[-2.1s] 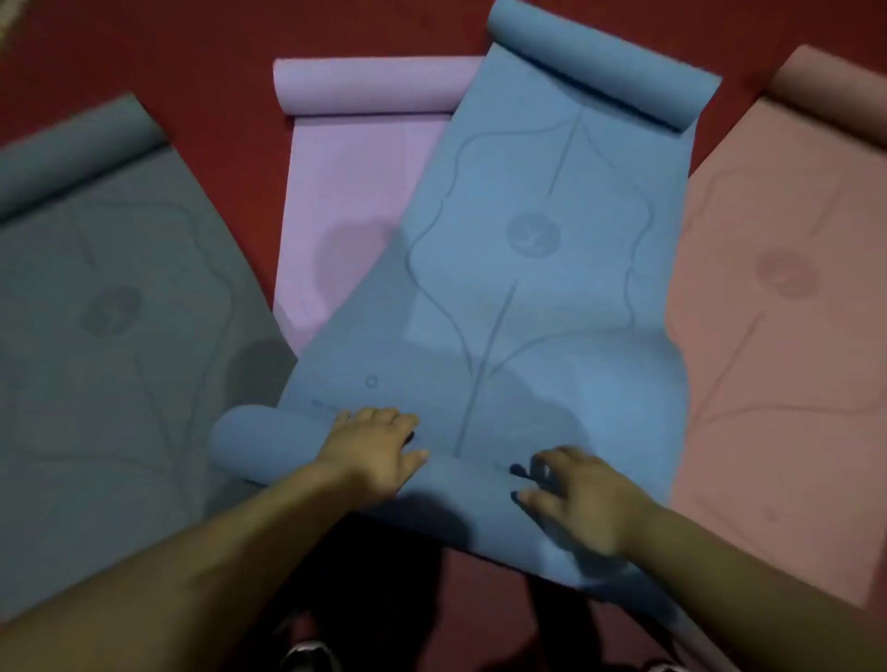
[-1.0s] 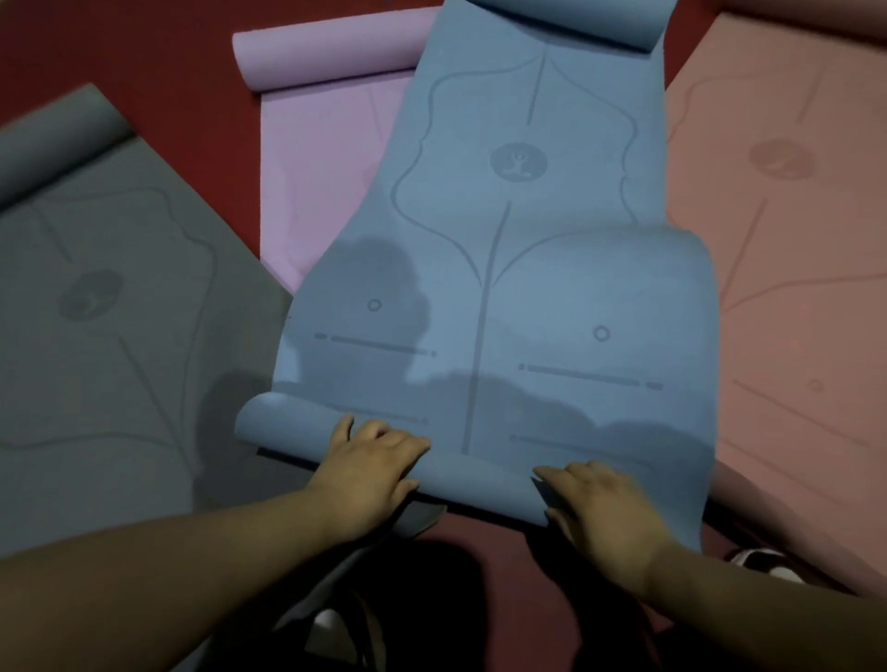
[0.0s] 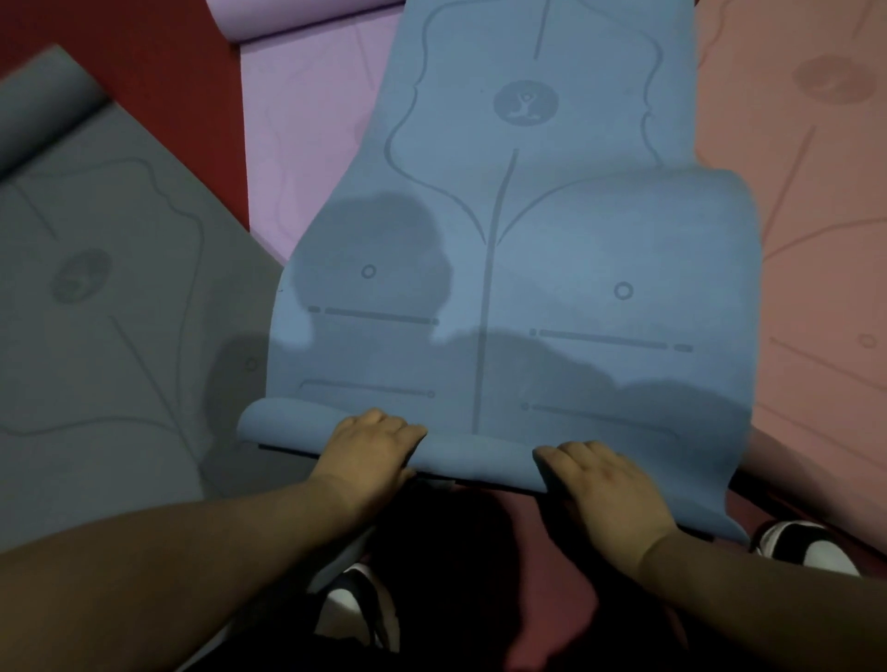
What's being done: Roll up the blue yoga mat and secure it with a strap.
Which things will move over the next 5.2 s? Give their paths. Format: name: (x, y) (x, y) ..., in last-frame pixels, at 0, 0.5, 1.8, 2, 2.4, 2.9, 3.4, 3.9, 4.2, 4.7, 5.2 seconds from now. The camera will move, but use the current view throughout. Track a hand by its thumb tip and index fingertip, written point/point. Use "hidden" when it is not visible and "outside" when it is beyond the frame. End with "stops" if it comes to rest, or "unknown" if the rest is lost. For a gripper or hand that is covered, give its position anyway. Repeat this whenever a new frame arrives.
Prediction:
blue yoga mat: (504, 256) (506, 225) (581, 266) (577, 286) stops
left hand: (413, 483)/(416, 443) (403, 414)/(403, 380) (511, 486)/(505, 455) (517, 471)/(505, 447) (509, 459)/(495, 449) (502, 488)/(495, 459) (502, 448)/(498, 419) (503, 444)/(503, 416) (490, 473)/(493, 426) (500, 433)/(503, 405) (477, 454)/(508, 410)
right hand: (572, 518)/(548, 462) (572, 433)/(554, 386) (680, 492)/(670, 473) (671, 492)/(661, 470) (654, 477)/(649, 447) (646, 467)/(627, 450) (636, 462)/(619, 438) (650, 475)/(627, 443) (653, 469)/(618, 436) (662, 470)/(618, 426) (647, 475)/(616, 437)

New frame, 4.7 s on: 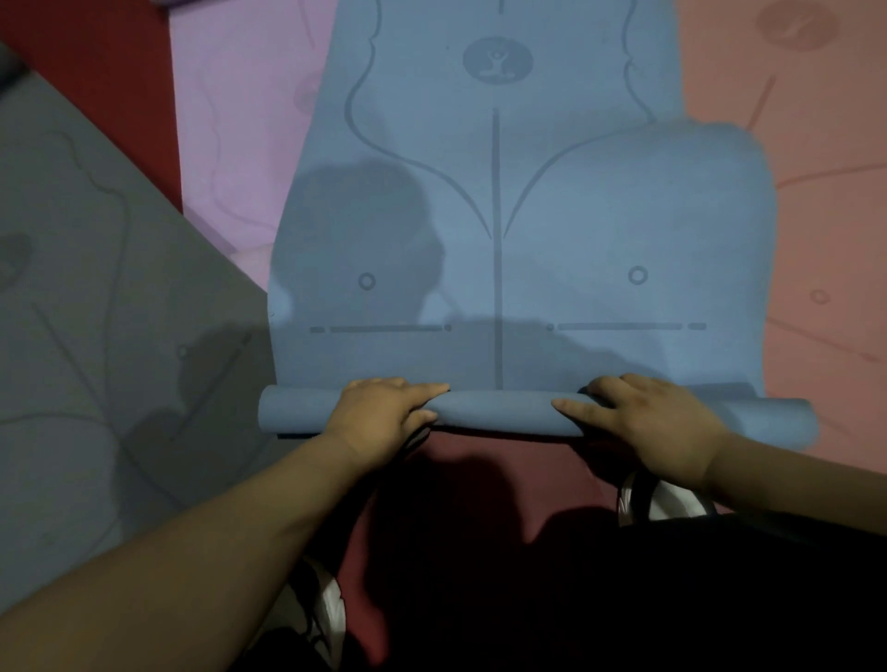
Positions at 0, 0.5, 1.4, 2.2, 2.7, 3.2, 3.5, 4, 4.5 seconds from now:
blue yoga mat: (510, 242) (503, 246) (505, 272) (507, 268) (513, 273) (514, 272) (515, 267) (525, 280) (525, 279)
left hand: (439, 408)/(446, 379) (405, 430)/(440, 383) (396, 467)/(419, 417) (398, 461)/(421, 404) (401, 443)/(428, 401) (404, 455)/(421, 402) (412, 441)/(432, 393) (412, 469)/(439, 408) (414, 455)/(443, 404)
right hand: (609, 438)/(563, 395) (585, 444)/(553, 406) (582, 472)/(543, 421) (586, 476)/(552, 412) (586, 485)/(560, 412) (592, 470)/(561, 406) (591, 483)/(564, 406) (609, 498)/(571, 426) (599, 498)/(572, 420)

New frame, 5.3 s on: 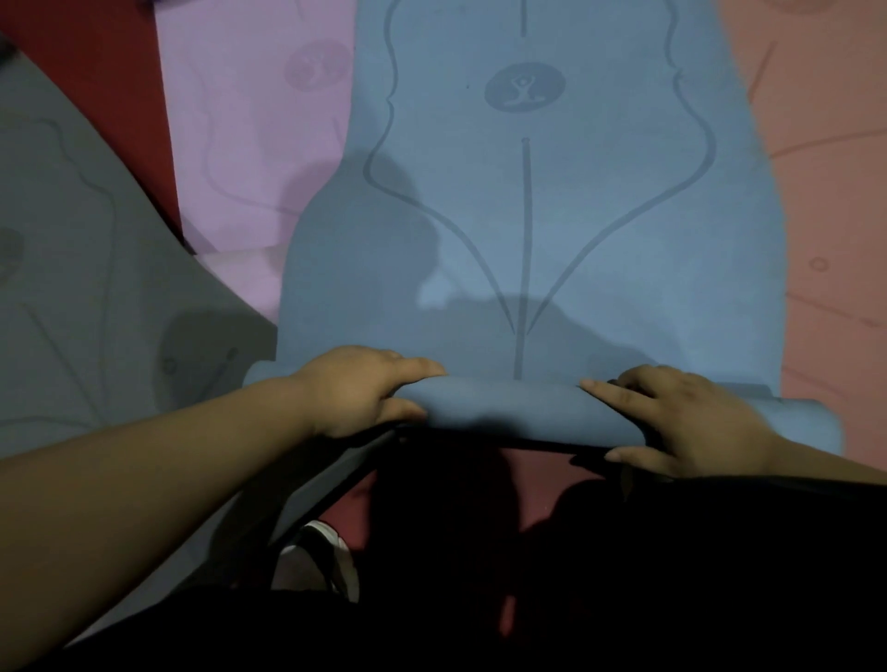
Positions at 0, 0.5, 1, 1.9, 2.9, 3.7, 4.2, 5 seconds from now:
blue yoga mat: (529, 247) (538, 245) (538, 243) (544, 237) (545, 224) (547, 207) (549, 197) (562, 227)
left hand: (430, 411)/(448, 366) (434, 421)/(454, 366) (434, 420)/(455, 366) (459, 416)/(469, 352) (469, 395)/(471, 345) (479, 383)/(481, 331) (480, 383)/(481, 328) (485, 425)/(490, 371)
right hand: (607, 447)/(584, 377) (620, 442)/(589, 387) (619, 450)/(592, 379) (615, 418)/(587, 363) (612, 421)/(599, 361) (616, 405)/(605, 357) (619, 388)/(601, 336) (632, 453)/(601, 391)

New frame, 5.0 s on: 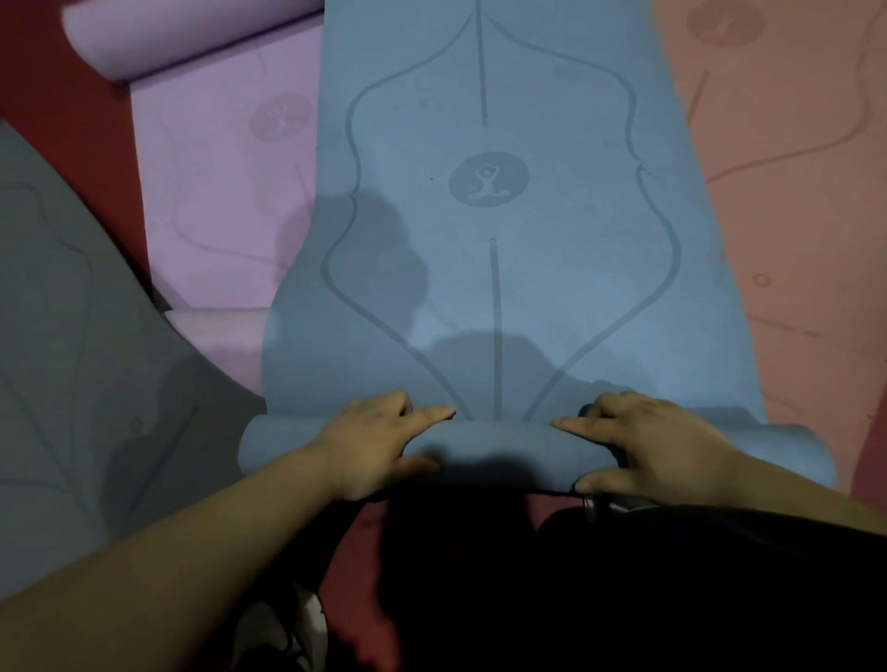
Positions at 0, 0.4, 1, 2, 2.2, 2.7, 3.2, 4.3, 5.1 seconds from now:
blue yoga mat: (502, 263) (498, 264) (498, 257) (501, 239) (502, 238) (502, 233) (502, 222) (508, 212) (516, 252)
left hand: (438, 461)/(447, 404) (442, 457)/(449, 397) (450, 445)/(446, 386) (451, 441)/(450, 375) (453, 427)/(451, 370) (449, 428)/(453, 365) (449, 412)/(452, 352) (455, 387)/(448, 324) (457, 446)/(459, 387)
right hand: (580, 481)/(553, 419) (573, 463)/(553, 408) (570, 446)/(558, 389) (576, 425)/(563, 368) (577, 427)/(566, 366) (578, 409)/(561, 351) (577, 401)/(566, 340) (592, 381)/(569, 318) (590, 467)/(564, 403)

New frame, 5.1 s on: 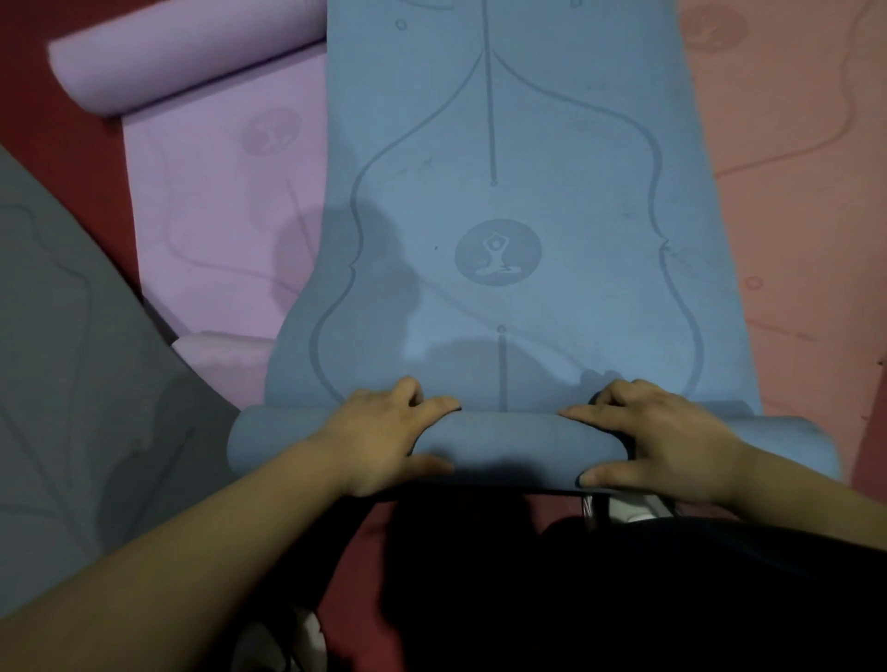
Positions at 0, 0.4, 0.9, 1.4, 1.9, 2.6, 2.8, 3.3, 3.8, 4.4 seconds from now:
blue yoga mat: (507, 263) (504, 257) (503, 248) (502, 241) (502, 234) (502, 225) (505, 228) (527, 267) (524, 267) (524, 257)
left hand: (453, 461)/(454, 400) (461, 456)/(461, 391) (464, 457)/(459, 387) (465, 437)/(461, 367) (467, 409)/(462, 343) (463, 412)/(460, 342) (463, 408)/(460, 338) (468, 460)/(480, 387) (471, 453)/(475, 386) (475, 434)/(479, 379)
right hand: (587, 480)/(560, 414) (584, 450)/(563, 394) (584, 444)/(563, 379) (585, 429)/(570, 365) (581, 412)/(572, 350) (581, 404)/(571, 334) (581, 398)/(567, 328) (609, 472)/(576, 399) (599, 464)/(572, 399) (594, 455)/(573, 384)

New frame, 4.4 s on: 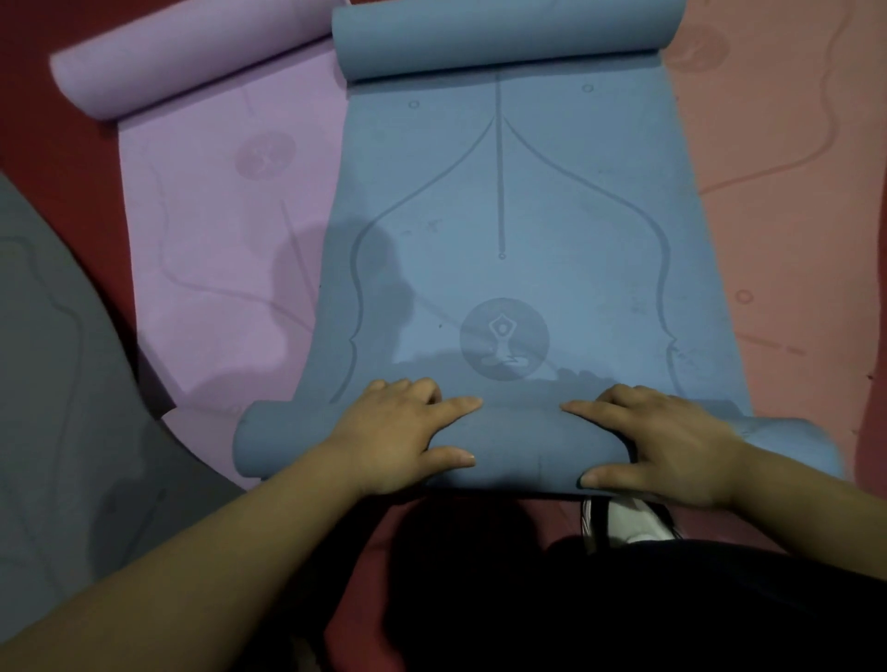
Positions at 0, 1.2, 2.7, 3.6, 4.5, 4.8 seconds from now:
blue yoga mat: (513, 277) (513, 259) (511, 244) (512, 241) (511, 254) (515, 306)
left hand: (468, 455)/(472, 398) (479, 436)/(470, 370) (471, 414)/(463, 345) (472, 398)/(461, 330) (444, 425)/(437, 342) (459, 489)/(456, 405)
right hand: (588, 475)/(566, 402) (583, 442)/(567, 374) (579, 420)/(571, 349) (583, 399)/(573, 330) (601, 421)/(572, 331) (599, 494)/(572, 409)

